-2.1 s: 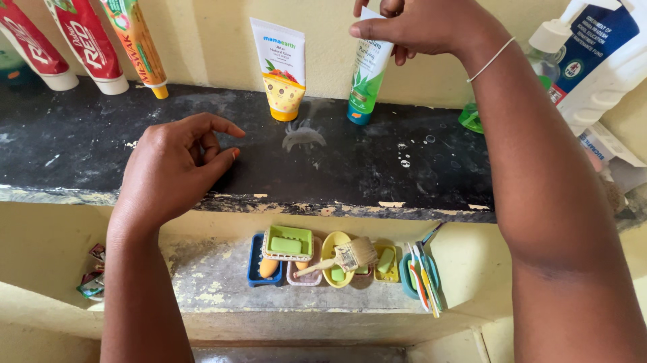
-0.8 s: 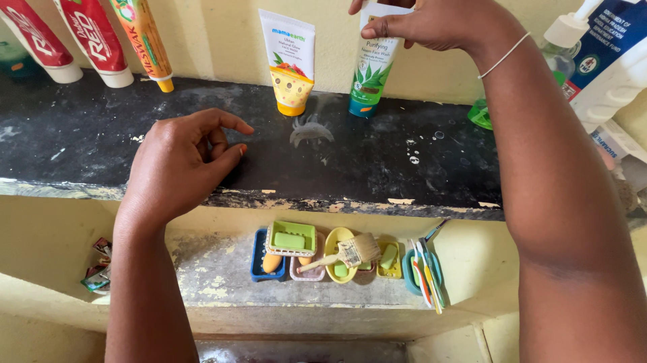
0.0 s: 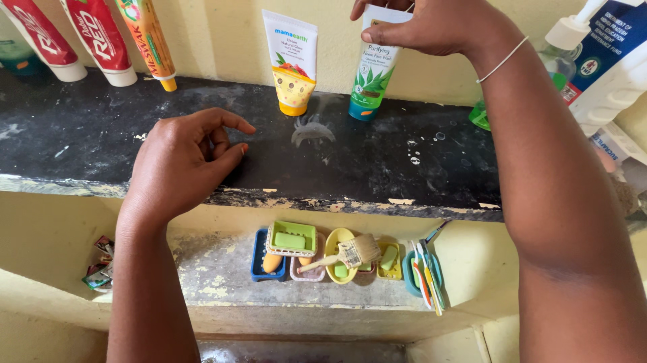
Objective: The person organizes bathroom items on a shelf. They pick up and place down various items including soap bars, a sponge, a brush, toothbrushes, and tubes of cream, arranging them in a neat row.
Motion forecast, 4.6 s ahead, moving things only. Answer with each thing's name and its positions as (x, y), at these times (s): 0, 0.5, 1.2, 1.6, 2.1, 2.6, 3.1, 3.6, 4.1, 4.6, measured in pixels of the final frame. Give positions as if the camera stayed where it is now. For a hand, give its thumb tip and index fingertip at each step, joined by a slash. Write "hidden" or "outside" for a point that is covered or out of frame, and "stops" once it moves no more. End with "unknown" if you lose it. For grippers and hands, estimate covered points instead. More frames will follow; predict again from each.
orange and green Meswak toothpaste tube: (149, 36) (149, 36) (149, 36) (142, 26) (143, 44) (216, 118) (263, 141) (269, 117) (271, 120) (263, 117)
left hand: (239, 153)/(245, 132) (236, 156)/(241, 134) (185, 97)/(163, 69) (164, 56)/(120, 51) (167, 71)/(142, 63) (245, 143)/(226, 124) (269, 158)/(257, 104) (241, 131)/(252, 100) (245, 130)/(246, 110) (256, 135)/(254, 88)
right hand: (366, 40)/(360, 18) outside/(389, 4) (259, 180)/(260, 170) (259, 184)/(261, 175) (260, 190)/(261, 179) (254, 138)/(251, 58) (270, 148)/(252, 126) (281, 125)/(259, 103) (287, 118)/(254, 101) (275, 116)/(260, 105)

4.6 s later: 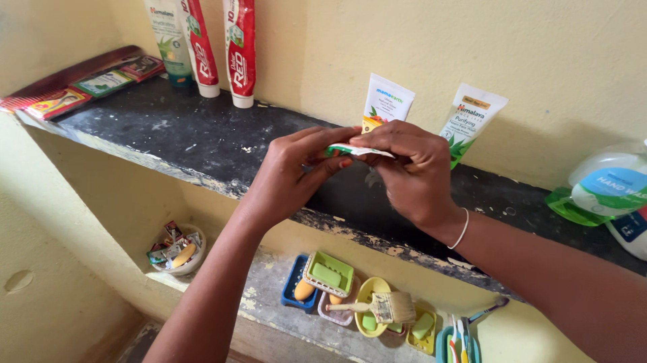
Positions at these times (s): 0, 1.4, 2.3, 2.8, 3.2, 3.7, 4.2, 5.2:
orange and green Meswak toothpaste tube: (354, 151) (349, 164) (330, 160) (367, 139) (359, 146) (426, 107) (557, 163) (532, 214)
left hand: (345, 164)/(355, 128) (330, 162)/(344, 146) (333, 171)/(351, 156) (342, 172)/(349, 141) (342, 174)/(350, 140) (348, 188)/(355, 146) (352, 191)/(358, 156) (348, 191)/(353, 157)
right hand: (363, 153)/(355, 142) (349, 171)/(350, 158) (355, 176)/(349, 160) (386, 126)/(383, 116) (370, 140)/(361, 131) (413, 118)/(415, 100) (556, 129)/(555, 117) (508, 179)/(512, 171)

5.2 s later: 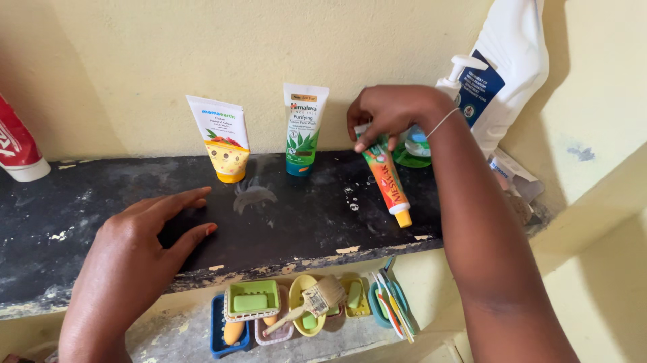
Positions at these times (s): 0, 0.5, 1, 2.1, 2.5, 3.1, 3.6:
green and white Himalaya face wash tube: (303, 130) (303, 130) (302, 132) (357, 193) stops
orange and green Meswak toothpaste tube: (384, 174) (385, 188) stops
white and yellow Mamaearth tube: (223, 139) (223, 139) (223, 139) (223, 139) (219, 145) (307, 162) (324, 182)
right hand: (358, 150)/(359, 141) (357, 116)/(347, 112) (302, 101)/(294, 87) (330, 146)/(321, 135) (249, 155)/(226, 128) (316, 123)/(296, 116) (331, 148)/(319, 151)

